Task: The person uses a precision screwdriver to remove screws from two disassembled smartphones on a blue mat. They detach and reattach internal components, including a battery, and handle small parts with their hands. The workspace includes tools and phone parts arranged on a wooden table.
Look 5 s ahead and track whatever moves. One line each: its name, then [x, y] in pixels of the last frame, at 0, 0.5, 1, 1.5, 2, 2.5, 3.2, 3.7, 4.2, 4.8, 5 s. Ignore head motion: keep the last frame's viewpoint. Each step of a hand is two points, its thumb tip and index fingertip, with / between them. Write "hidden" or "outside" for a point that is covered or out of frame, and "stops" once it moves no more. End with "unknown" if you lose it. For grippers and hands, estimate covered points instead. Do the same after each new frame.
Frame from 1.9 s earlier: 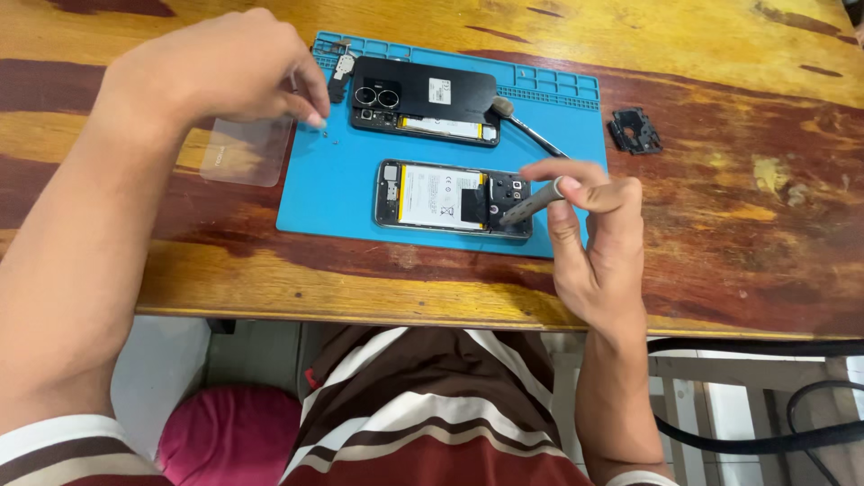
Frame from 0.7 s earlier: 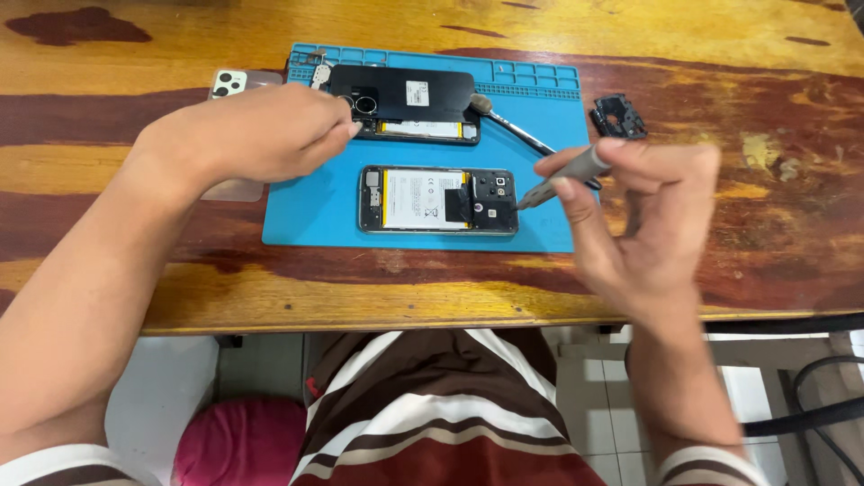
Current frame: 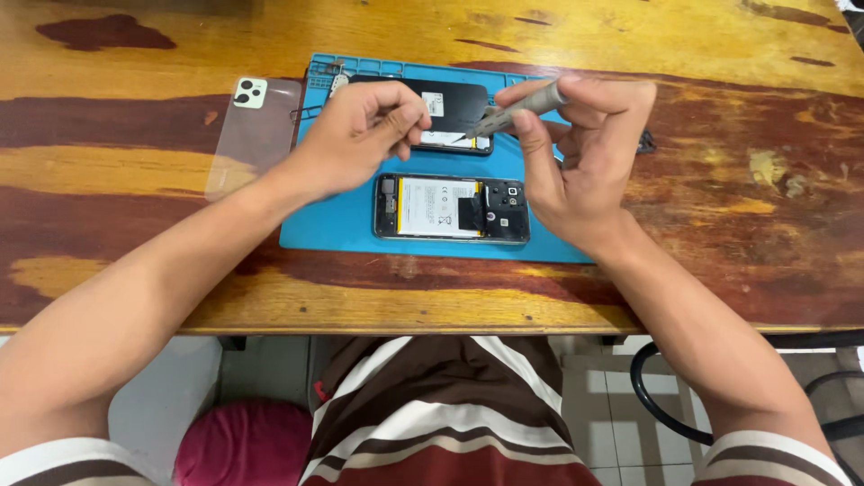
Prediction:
gray precision screwdriver: [513, 115] [520, 121] [522, 121] [520, 119] [518, 123] [519, 121] [501, 141] stops
left hand: [422, 109]/[425, 131] [443, 131]/[439, 156] [444, 131]/[441, 158] [444, 131]/[443, 158] [442, 125]/[446, 157] [458, 141]/[455, 157] [476, 238]/[478, 184] [475, 241]/[480, 183] [476, 239]/[479, 184] [379, 114]/[378, 106] [324, 140]/[332, 125]
right hand: [518, 112]/[568, 88] [524, 128]/[579, 108] [525, 126]/[584, 105] [522, 124]/[580, 108] [522, 130]/[575, 118] [526, 120]/[578, 105] [494, 135]/[518, 114] [495, 134]/[519, 115] [496, 138]/[521, 118] [506, 127]/[531, 124] [511, 120]/[537, 120]

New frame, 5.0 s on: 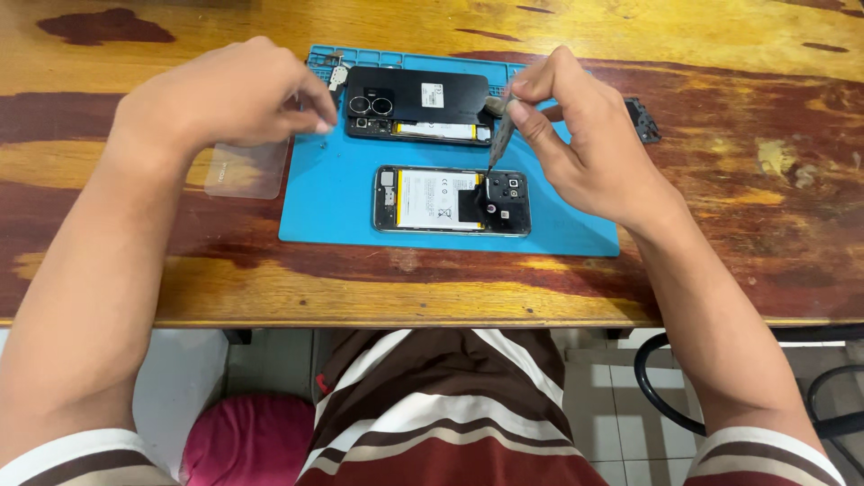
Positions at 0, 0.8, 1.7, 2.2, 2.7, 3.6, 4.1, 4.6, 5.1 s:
gray precision screwdriver: [504, 130] [506, 132] [504, 130] [504, 131] [503, 136] [521, 111] [525, 110] stops
left hand: [320, 129]/[328, 114] [336, 159]/[334, 150] [422, 148]/[414, 150] [447, 130]/[441, 155] [443, 117]/[439, 148] [446, 120]/[441, 151] [449, 122]/[446, 154] [449, 121]/[444, 154] [450, 129]/[444, 154]
right hand: [512, 106]/[540, 105] [493, 133]/[534, 99] [496, 141]/[531, 104] [502, 156]/[527, 113] [499, 152]/[522, 113] [511, 126]/[579, 99] [514, 124]/[585, 95] [528, 118]/[605, 88] [525, 121]/[598, 94]

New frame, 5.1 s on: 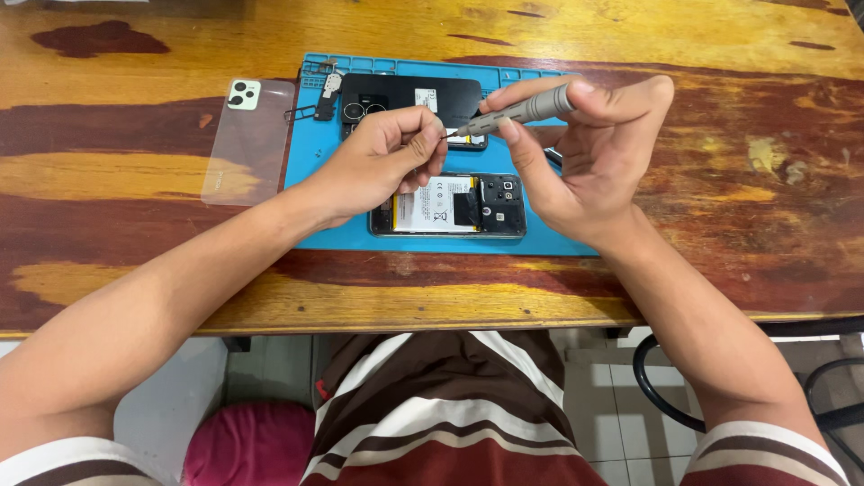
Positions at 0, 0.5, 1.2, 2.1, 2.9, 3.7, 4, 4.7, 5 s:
gray precision screwdriver: [516, 113] [517, 111] [518, 113] [518, 114] [491, 149] [498, 174] [498, 173] [496, 161] [495, 158]
left hand: [441, 134]/[435, 159] [441, 134]/[435, 159] [440, 134]/[436, 159] [445, 139]/[441, 159] [478, 268]/[478, 204] [429, 182]/[434, 162] [306, 142]/[315, 124] [311, 155]/[314, 145] [319, 148]/[320, 149]
right hand: [511, 124]/[580, 96] [511, 122]/[582, 88] [513, 123]/[582, 90] [512, 123]/[581, 89] [486, 165]/[509, 126] [496, 168]/[521, 154] [497, 162]/[521, 147] [492, 192]/[522, 147] [493, 181]/[521, 147]

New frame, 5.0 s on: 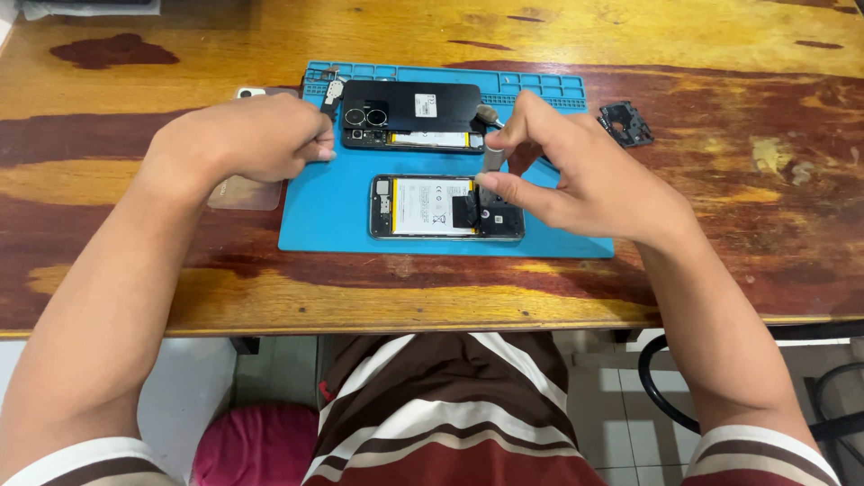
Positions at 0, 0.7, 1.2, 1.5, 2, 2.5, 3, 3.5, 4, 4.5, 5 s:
left hand: [322, 154]/[323, 155] [308, 156]/[315, 150] [306, 150]/[316, 147] [304, 156]/[312, 149] [318, 142]/[299, 153] [351, 169]/[354, 166] [359, 159]/[365, 154] [342, 162]/[355, 153] [347, 168]/[358, 157] [343, 167]/[356, 154] [351, 159]/[350, 155]
right hand: [489, 185]/[516, 152] [487, 185]/[518, 148] [487, 184]/[518, 147] [488, 188]/[519, 149] [487, 187]/[501, 137] stops

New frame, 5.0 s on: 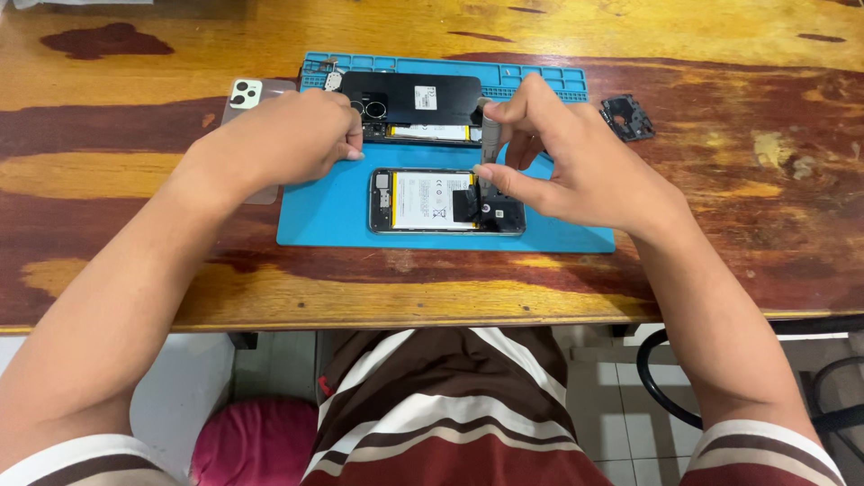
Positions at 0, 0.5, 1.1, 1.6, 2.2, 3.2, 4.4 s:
gray precision screwdriver: [490, 143] [491, 144] [491, 142] [492, 145] [488, 146] [536, 107] [525, 121]
left hand: [350, 150]/[349, 146] [342, 142]/[349, 131] [356, 155]/[354, 149] [347, 152]/[354, 139] [344, 148]/[355, 145] [424, 121]/[420, 147] [438, 128]/[435, 161]
right hand: [484, 176]/[502, 121] [481, 175]/[499, 123] [483, 176]/[501, 123] [485, 178]/[497, 121] [477, 181]/[490, 120] [525, 126]/[605, 78] [511, 140]/[588, 106]

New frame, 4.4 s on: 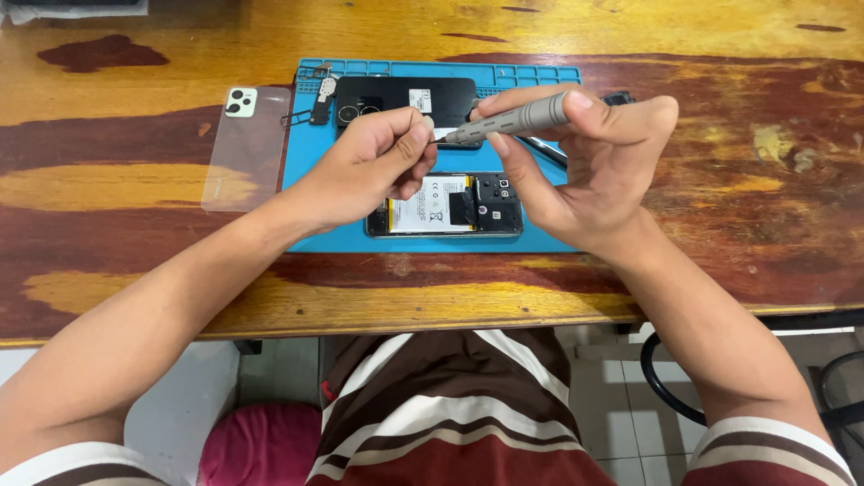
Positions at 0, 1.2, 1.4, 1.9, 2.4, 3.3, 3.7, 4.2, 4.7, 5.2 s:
gray precision screwdriver: [510, 121] [513, 144] [512, 146] [509, 157] [512, 161] [514, 145] [521, 148] [515, 156] [514, 142] [516, 139]
left hand: [428, 129]/[427, 162] [494, 256]/[503, 204] [496, 256]/[503, 204] [496, 256]/[504, 203] [449, 182]/[468, 135] [313, 170]/[315, 158] [331, 154]/[326, 150] [469, 105]/[461, 117] [473, 116]/[477, 134] [472, 116]/[477, 134]
right hand: [498, 141]/[571, 105] [509, 160]/[526, 110] [508, 160]/[525, 111] [513, 171]/[524, 133] [511, 161]/[531, 140] [504, 161]/[540, 120] [503, 170]/[546, 134] [511, 147]/[540, 127] [510, 163]/[532, 122] [499, 160]/[533, 127]

